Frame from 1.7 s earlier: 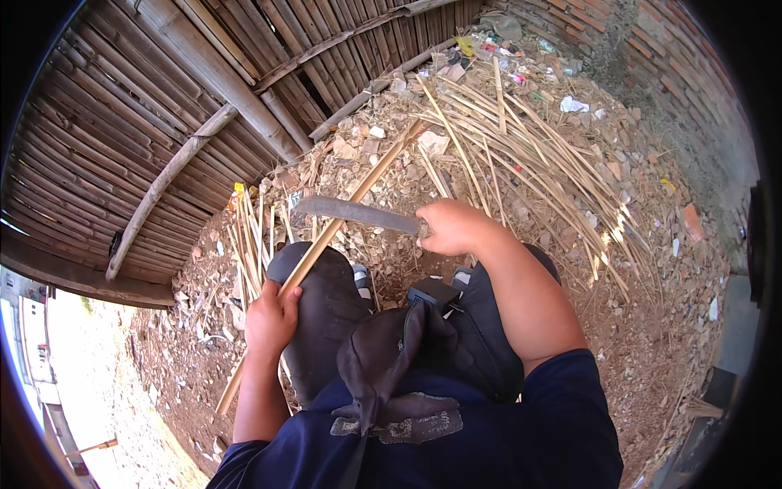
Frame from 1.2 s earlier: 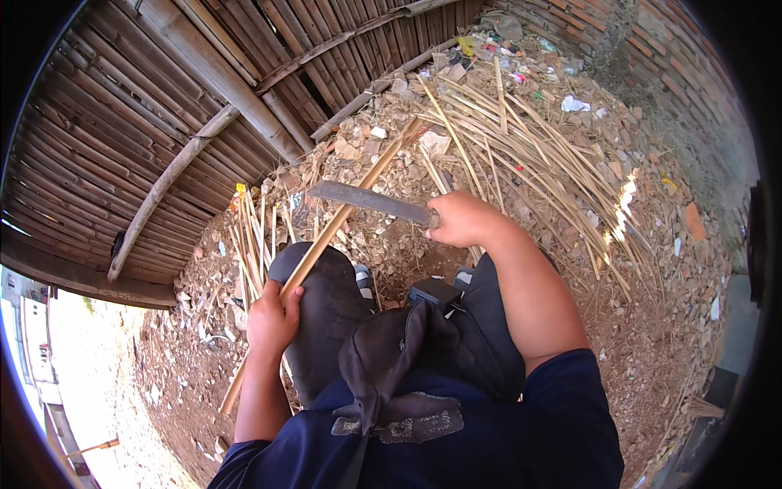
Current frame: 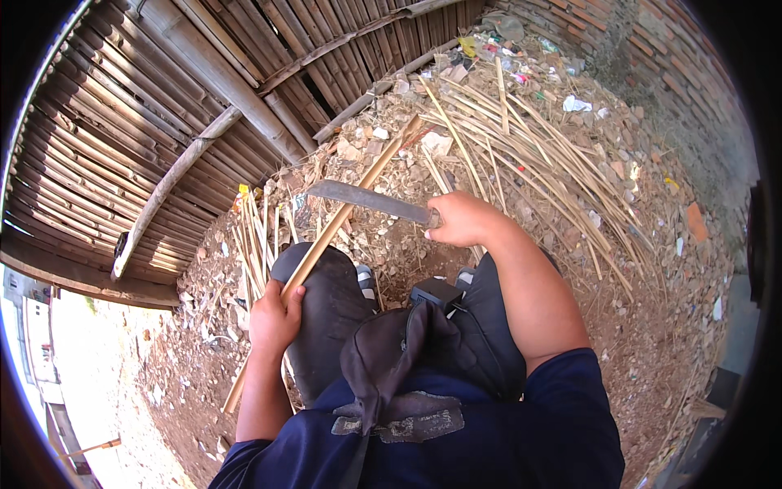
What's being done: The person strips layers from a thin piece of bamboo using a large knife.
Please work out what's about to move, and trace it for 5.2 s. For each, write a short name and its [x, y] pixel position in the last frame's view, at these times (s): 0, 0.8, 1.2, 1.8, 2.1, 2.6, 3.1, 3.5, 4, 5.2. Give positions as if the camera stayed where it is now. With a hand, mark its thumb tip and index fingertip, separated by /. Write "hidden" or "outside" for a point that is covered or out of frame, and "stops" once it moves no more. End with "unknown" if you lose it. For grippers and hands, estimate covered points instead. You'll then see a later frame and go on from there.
large steel knife: [382, 203] [380, 203] [379, 203] [379, 203] [378, 203] [377, 202] [376, 202] [417, 151] [401, 161] [393, 174]
long flat bamboo strip: [324, 240] [323, 240] [323, 239] [323, 238] [323, 237] [323, 238] [327, 233] [375, 167] [378, 180] [396, 184]
left hand: [300, 289]/[283, 294] [300, 287]/[283, 296] [300, 286]/[283, 298] [299, 287]/[283, 298] [299, 286]/[283, 299] [298, 286]/[283, 299] [302, 274]/[287, 282] [353, 198]/[337, 211] [355, 203]/[339, 216] [364, 205]/[345, 215]
right hand: [430, 237]/[434, 217] [427, 239]/[432, 219] [426, 239]/[433, 221] [427, 243]/[431, 226] [426, 242]/[432, 225] [425, 243]/[431, 224] [431, 236]/[435, 211] [463, 194]/[470, 176] [447, 197]/[459, 183] [448, 204]/[453, 192]

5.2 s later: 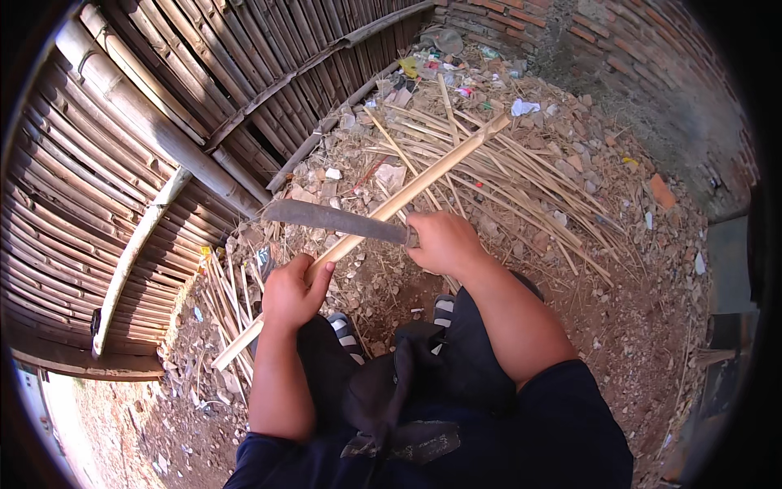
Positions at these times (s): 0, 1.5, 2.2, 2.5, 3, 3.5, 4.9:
large steel knife: [353, 224] [358, 212] [362, 201] [359, 209] [359, 209] [361, 210] [348, 241]
right hand: [414, 246]/[417, 231] [408, 243]/[412, 225] [409, 233]/[417, 222] [405, 238]/[414, 228] [406, 240]/[416, 228] [404, 242]/[414, 227] [396, 263]/[401, 243]

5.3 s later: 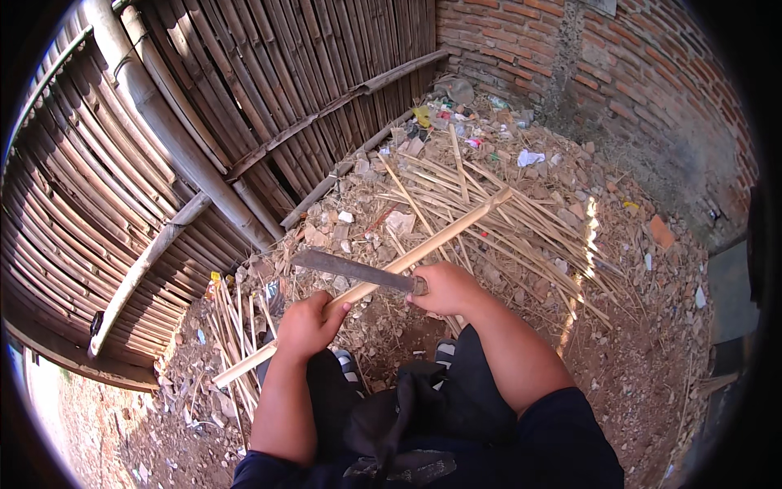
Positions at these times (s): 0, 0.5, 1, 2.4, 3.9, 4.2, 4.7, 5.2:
large steel knife: [367, 274] [379, 256] [342, 334] [354, 310] [350, 315] [356, 305] stops
long flat bamboo strip: [367, 286] [365, 282] [353, 325] [346, 336] stops
left hand: [347, 307]/[327, 313] [343, 304]/[323, 310] [318, 383]/[297, 382] [310, 399]/[298, 401] stops
right hand: [410, 302]/[416, 285] [421, 283]/[429, 272] [400, 333]/[396, 319] [407, 328]/[412, 311] [405, 330]/[403, 312] [408, 323]/[410, 305] stops

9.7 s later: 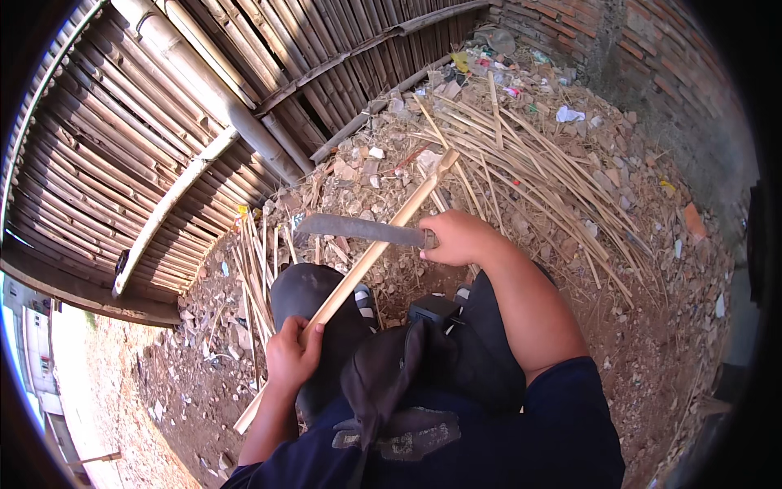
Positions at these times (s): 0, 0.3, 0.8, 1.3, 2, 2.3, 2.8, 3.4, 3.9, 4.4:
large steel knife: [374, 230] [374, 232] [375, 224] [374, 231] [370, 238] [371, 238] [371, 239] stops

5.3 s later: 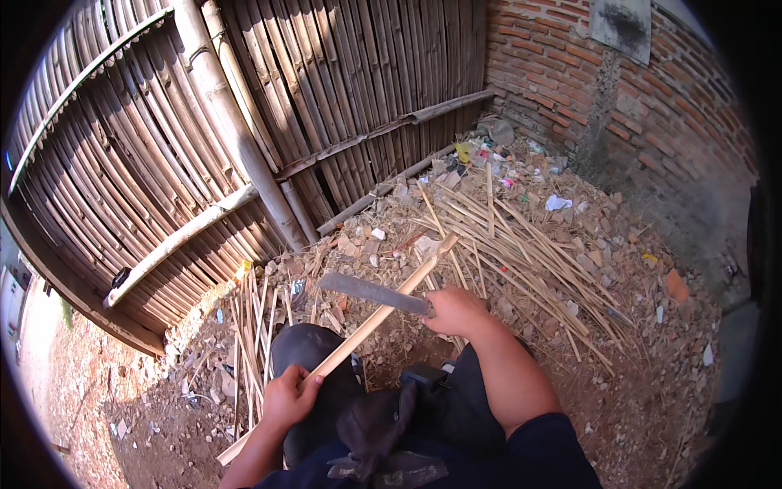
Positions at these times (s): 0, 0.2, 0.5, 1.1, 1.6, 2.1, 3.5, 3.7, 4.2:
large steel knife: [384, 296] [378, 307] [378, 300] [374, 317] [375, 310] [380, 306] [393, 288] [377, 310] [377, 307]

